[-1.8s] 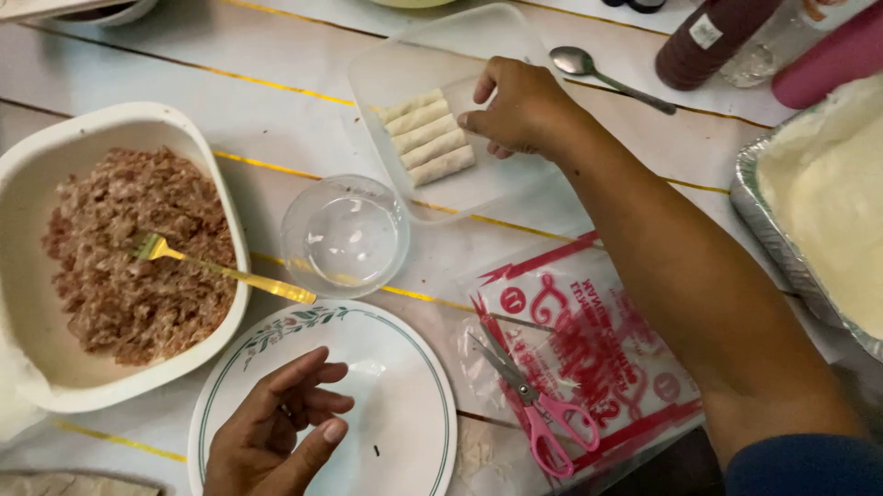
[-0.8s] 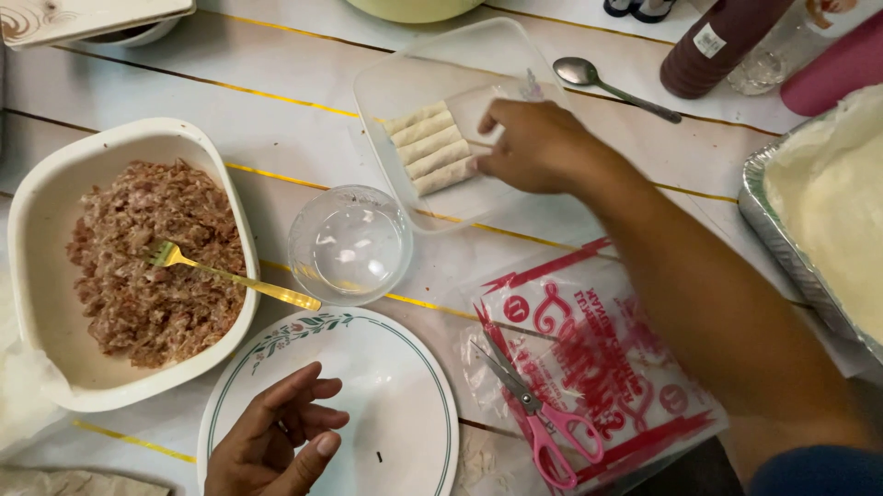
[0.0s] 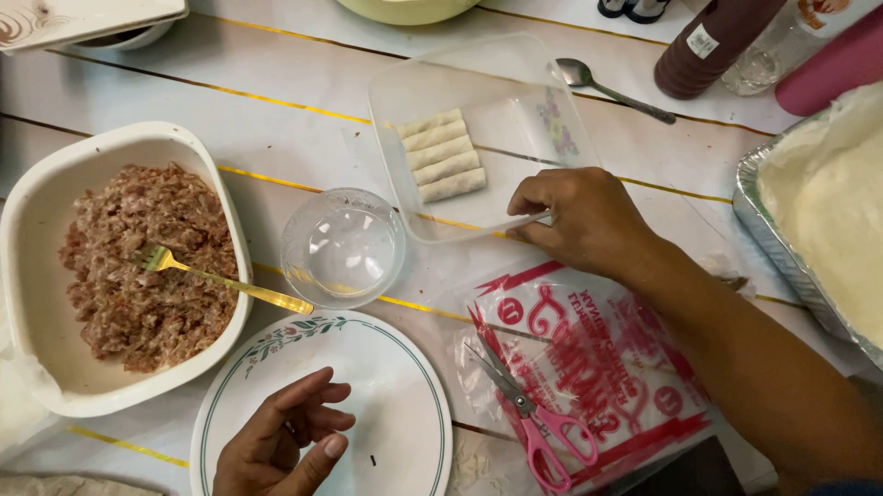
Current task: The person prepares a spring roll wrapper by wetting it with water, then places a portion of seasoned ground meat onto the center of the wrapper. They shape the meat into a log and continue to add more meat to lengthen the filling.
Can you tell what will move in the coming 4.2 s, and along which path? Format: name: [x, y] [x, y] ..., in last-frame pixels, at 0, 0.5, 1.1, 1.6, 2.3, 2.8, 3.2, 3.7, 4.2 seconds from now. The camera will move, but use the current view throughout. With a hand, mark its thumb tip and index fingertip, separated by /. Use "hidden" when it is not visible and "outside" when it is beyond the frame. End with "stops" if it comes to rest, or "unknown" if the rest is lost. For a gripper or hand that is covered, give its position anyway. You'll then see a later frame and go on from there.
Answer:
left hand: [342, 442]/[324, 375] [344, 441]/[330, 378] [347, 446]/[329, 382] [339, 463]/[323, 396] outside outside outside outside outside
right hand: [517, 230]/[519, 219] [519, 232]/[527, 206] [535, 163]/[513, 138] [497, 168]/[485, 135] [358, 442]/[347, 424] outside outside outside outside

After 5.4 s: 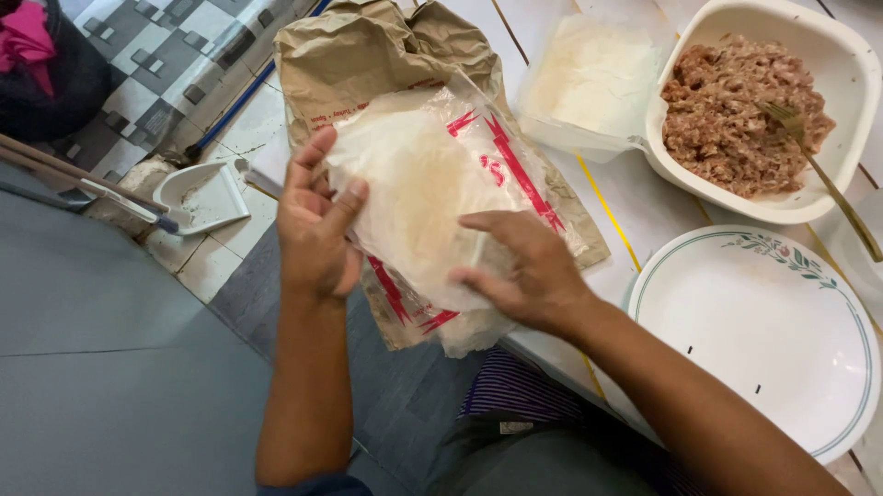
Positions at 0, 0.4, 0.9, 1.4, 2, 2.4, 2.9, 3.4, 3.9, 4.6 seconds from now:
single thin spring roll wrapper: [414, 200] [416, 213] [496, 214] [579, 171] [667, 246] [733, 270] [786, 288] [817, 274] [745, 338] [747, 337]
stack of round spring roll wrappers: [410, 197] [415, 213] [421, 218] [432, 207] stops
left hand: [363, 183]/[326, 136] [388, 208]/[341, 162] [367, 203]/[329, 164] [359, 189]/[335, 144] [577, 257]/[571, 177] [687, 256]/[679, 260] [776, 258]/[758, 266] [838, 253]/[812, 252] [713, 366]/[709, 367] [716, 370]/[716, 370]
right hand: [454, 274]/[460, 221] [420, 274]/[434, 232] [526, 192]/[517, 202] [620, 136]/[611, 118] [753, 228]/[731, 215] [879, 259]/[843, 260] outside outside outside/[867, 390] [853, 399]/[847, 381]

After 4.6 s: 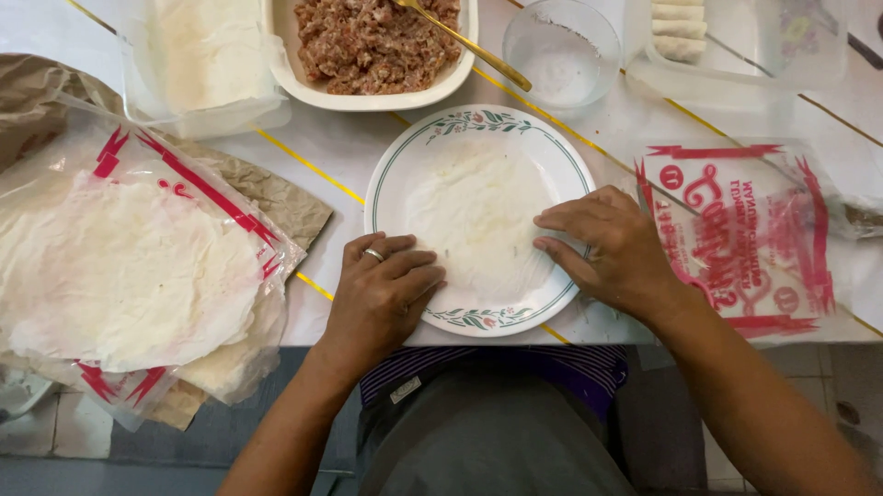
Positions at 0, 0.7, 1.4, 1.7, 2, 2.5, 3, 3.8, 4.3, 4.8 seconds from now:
left hand: [441, 276]/[441, 276] [450, 285]/[443, 276] [495, 343]/[474, 300] [494, 341]/[471, 295] [491, 339]/[470, 295] [495, 341]/[474, 294] [492, 338]/[469, 293] [492, 338]/[464, 278] stops
right hand: [545, 235]/[536, 222] [541, 230]/[534, 222] [527, 225]/[529, 217] [512, 248]/[511, 220] [567, 198]/[558, 173] [574, 117]/[579, 62] [529, 118]/[548, 80] [453, 279]/[443, 205] [443, 231]/[434, 158] [469, 244]/[468, 159]

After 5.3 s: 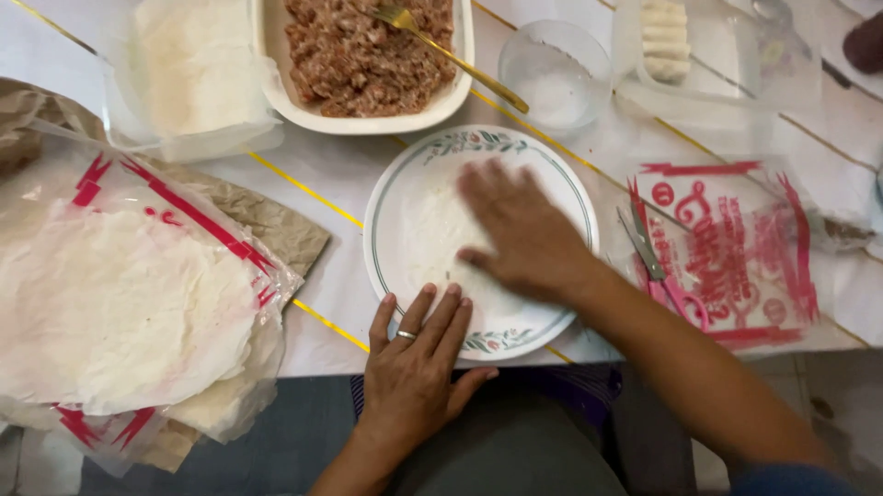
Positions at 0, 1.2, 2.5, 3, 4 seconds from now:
left hand: [498, 366]/[468, 302] [498, 367]/[471, 299] [413, 242]/[426, 214] [410, 234]/[429, 209] [397, 235]/[432, 209]
right hand: [457, 254]/[461, 178] [552, 162]/[564, 92] [491, 306]/[467, 239] [452, 324]/[425, 255] [459, 366]/[425, 305]

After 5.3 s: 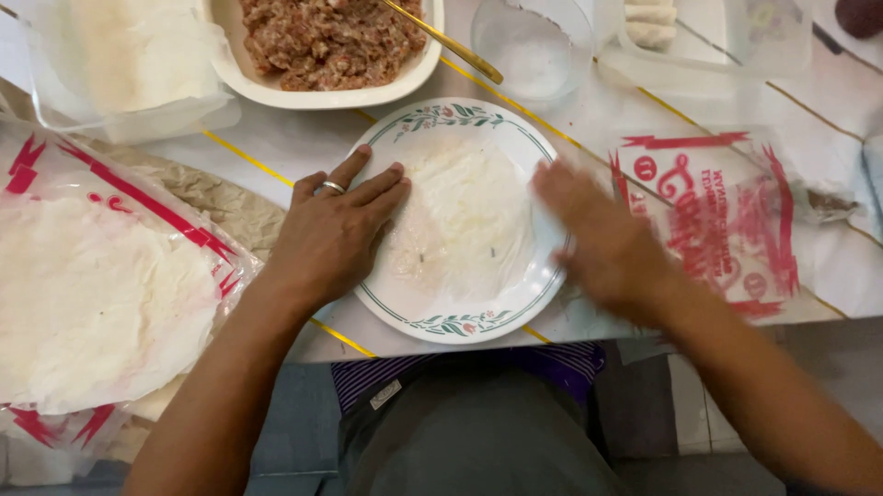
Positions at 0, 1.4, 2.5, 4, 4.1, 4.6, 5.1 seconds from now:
left hand: [385, 217]/[405, 184] [397, 214]/[408, 169] [422, 232]/[435, 205] [417, 230]/[436, 204] [415, 227]/[436, 202] [417, 226]/[432, 204] [418, 227]/[434, 195]
right hand: [552, 254]/[542, 182] [500, 320]/[476, 251] [470, 336]/[445, 264] [489, 291]/[509, 195] [459, 283]/[469, 189] [483, 261]/[486, 195] [516, 264]/[497, 234]

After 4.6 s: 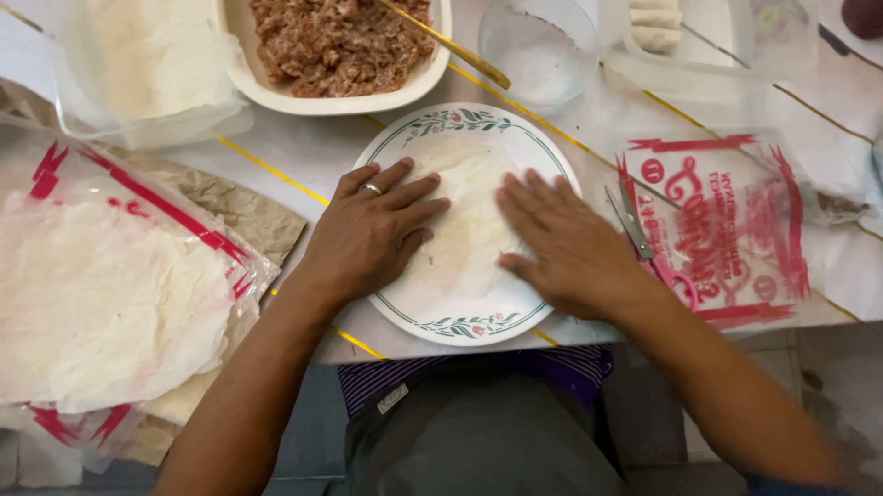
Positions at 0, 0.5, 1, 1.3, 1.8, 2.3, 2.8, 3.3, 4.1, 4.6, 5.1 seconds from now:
left hand: [429, 230]/[443, 207] [430, 231]/[446, 198] [415, 214]/[430, 193] [456, 291]/[466, 271] [462, 305]/[465, 277] [460, 307]/[462, 281] [458, 309]/[459, 283] [452, 317]/[454, 252] [412, 282]/[411, 266] [420, 280]/[423, 254] [469, 289]/[464, 264]
right hand: [494, 263]/[497, 198] [528, 266]/[508, 236] [535, 273]/[517, 242] [462, 279]/[441, 223] [445, 237]/[427, 185] [428, 229]/[400, 182] [422, 227]/[400, 171] [516, 222]/[508, 203] [530, 227]/[518, 215] [512, 277]/[508, 242] [511, 257]/[506, 235]

